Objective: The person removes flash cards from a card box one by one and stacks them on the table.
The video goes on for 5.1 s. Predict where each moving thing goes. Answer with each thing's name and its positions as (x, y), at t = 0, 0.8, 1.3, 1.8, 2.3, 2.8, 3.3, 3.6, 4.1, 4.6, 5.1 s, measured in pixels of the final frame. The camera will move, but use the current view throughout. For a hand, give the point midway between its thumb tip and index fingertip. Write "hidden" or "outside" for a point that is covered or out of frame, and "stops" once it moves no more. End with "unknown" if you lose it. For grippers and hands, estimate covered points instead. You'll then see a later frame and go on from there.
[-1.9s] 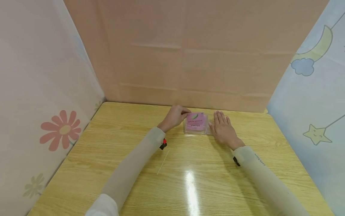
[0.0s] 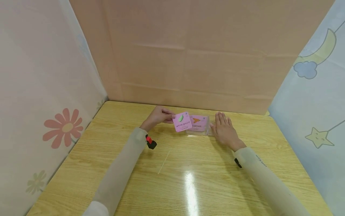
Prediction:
pink white gourd flash card: (182, 121) (177, 126) (174, 129) (171, 131) (171, 131) (170, 132) stops
left hand: (177, 117) (172, 122) (169, 123) (167, 124) stops

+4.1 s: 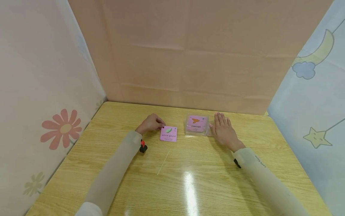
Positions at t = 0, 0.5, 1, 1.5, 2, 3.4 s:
left hand: (166, 126) (165, 126) (164, 126) (167, 124) (172, 123) (183, 116)

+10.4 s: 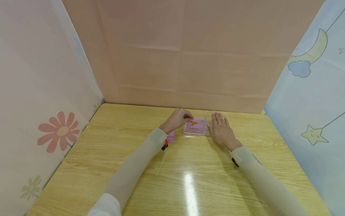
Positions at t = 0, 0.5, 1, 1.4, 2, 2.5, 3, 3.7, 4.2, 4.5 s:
pink carrot flash card: (195, 126) (195, 124) (195, 122) (195, 121) (194, 116) (188, 115) (180, 121) (172, 125) (169, 128) (168, 130)
left hand: (195, 121) (196, 119) (195, 117) (195, 115) (193, 111) (186, 110) (178, 114) (169, 118) (165, 122) (163, 123)

